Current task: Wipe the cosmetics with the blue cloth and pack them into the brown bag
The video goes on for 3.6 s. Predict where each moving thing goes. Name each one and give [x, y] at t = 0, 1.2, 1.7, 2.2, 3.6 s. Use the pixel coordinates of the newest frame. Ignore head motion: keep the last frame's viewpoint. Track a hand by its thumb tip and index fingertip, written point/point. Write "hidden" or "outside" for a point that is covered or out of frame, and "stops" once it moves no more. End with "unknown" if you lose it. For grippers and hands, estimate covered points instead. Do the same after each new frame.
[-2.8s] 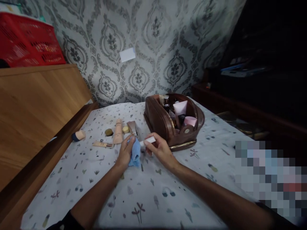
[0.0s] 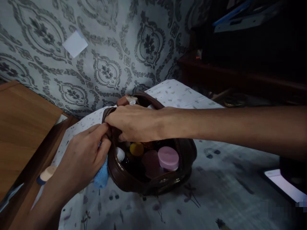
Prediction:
blue cloth: [101, 175] [96, 189] [115, 207] [94, 198] [73, 165]
left hand: [109, 135]/[107, 143] [99, 155]/[102, 140] [125, 210]/[123, 185] [96, 200]/[99, 182] [75, 161]/[79, 155]
right hand: [123, 133]/[121, 132] [134, 132]/[134, 148] outside [88, 209]/[98, 197] [90, 211]/[103, 226]

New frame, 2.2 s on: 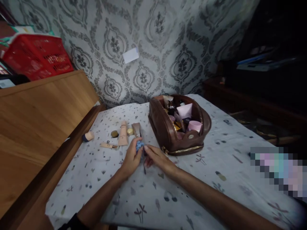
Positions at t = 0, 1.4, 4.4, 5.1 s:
blue cloth: [140, 146] [120, 129] [92, 146] [127, 156]
beige bottle with navy cap: [88, 137] [88, 137] [95, 135] [143, 150]
left hand: [142, 147]/[143, 140] [123, 127]/[123, 125] [98, 137]/[93, 134] [136, 153]/[138, 137]
right hand: [141, 147]/[138, 149] [141, 149]/[145, 161] [140, 152]/[147, 163] [149, 148]/[143, 145]

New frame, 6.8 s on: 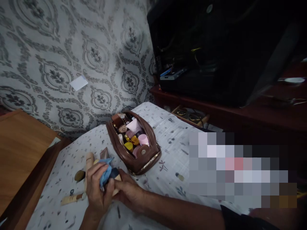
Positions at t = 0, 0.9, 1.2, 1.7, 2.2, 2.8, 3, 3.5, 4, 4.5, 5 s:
blue cloth: [105, 171] [102, 168] [96, 176] [97, 178] [98, 190] [98, 202] [98, 206] [97, 218] [96, 219] [96, 216] [95, 215]
beige bottle with navy cap: [113, 180] [109, 179] [109, 176] [105, 187] [110, 181] [107, 191] [109, 190] [109, 186] [109, 185] [108, 184] [108, 182]
left hand: [109, 176]/[108, 167] [100, 174]/[100, 165] [99, 176]/[97, 169] [99, 178]/[104, 169] [110, 189]/[109, 167] [111, 194]/[110, 178] [113, 193]/[111, 181] [110, 197]/[111, 171] [108, 188]/[108, 180] [104, 182]/[108, 178] [103, 183]/[107, 175]
right hand: [107, 180]/[107, 173] [106, 187]/[108, 169] [105, 185]/[108, 164] [100, 208]/[103, 181] [105, 197]/[107, 174] [106, 212]/[106, 187] [107, 210]/[109, 187] [107, 200]/[108, 176] [112, 200]/[110, 175] [109, 195]/[108, 177] [108, 194]/[111, 172]

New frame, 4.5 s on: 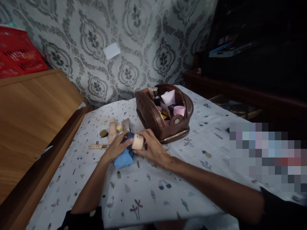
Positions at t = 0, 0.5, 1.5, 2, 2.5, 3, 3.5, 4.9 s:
blue cloth: [123, 159] [123, 159] [122, 162] [126, 159] [128, 157] [138, 129] hidden hidden
beige bottle with navy cap: [135, 142] [135, 140] [133, 145] [133, 147] [135, 141] [158, 116] [167, 74] hidden
left hand: [133, 138]/[133, 138] [133, 138]/[133, 136] [135, 146]/[136, 132] [128, 129]/[132, 131] [128, 124]/[131, 128] [143, 102]/[146, 101] [143, 104]/[153, 103] [144, 106]/[152, 105]
right hand: [134, 150]/[135, 136] [134, 148]/[138, 133] [136, 133]/[133, 144] [132, 158]/[131, 139] [131, 151]/[130, 130] [152, 128]/[150, 105] [163, 83]/[169, 66] [149, 96]/[145, 93]

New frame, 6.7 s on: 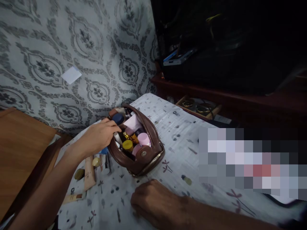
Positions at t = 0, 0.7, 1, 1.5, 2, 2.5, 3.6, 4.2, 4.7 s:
blue cloth: [104, 151] [88, 166] [90, 183] [90, 180] [90, 185] [91, 192] [102, 188] [94, 192] [95, 211]
small black and gold jar: [80, 174] hidden hidden hidden hidden [91, 169] [102, 185] [93, 194] [94, 200]
left hand: [111, 131]/[121, 131] [84, 149]/[92, 144] [94, 165]/[98, 159] [92, 163]/[94, 157] unknown
right hand: [138, 210]/[141, 215] [134, 201]/[138, 212] [134, 199]/[136, 208] [121, 218]/[124, 222] [118, 217]/[119, 218] [116, 202]/[109, 199] [100, 187]/[108, 173] [94, 206]/[98, 184] [99, 203]/[97, 185]

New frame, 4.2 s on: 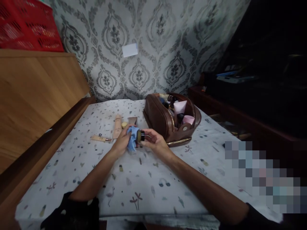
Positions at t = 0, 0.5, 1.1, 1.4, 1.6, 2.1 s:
blue cloth: [132, 139] [136, 147] [135, 149] [139, 140] [141, 140] [143, 132]
small black and gold jar: [141, 135] [143, 138] [143, 141] [146, 142] [147, 143] [149, 137]
left hand: [137, 130]/[137, 129] [143, 136]/[145, 132] [141, 133]/[138, 136] [143, 137]/[142, 134] [145, 140]/[144, 139] [150, 124]/[143, 130]
right hand: [141, 142]/[142, 133] [141, 144]/[142, 133] [140, 147]/[142, 137] [142, 148]/[143, 140] [142, 147]/[144, 141] [144, 143]/[147, 132]

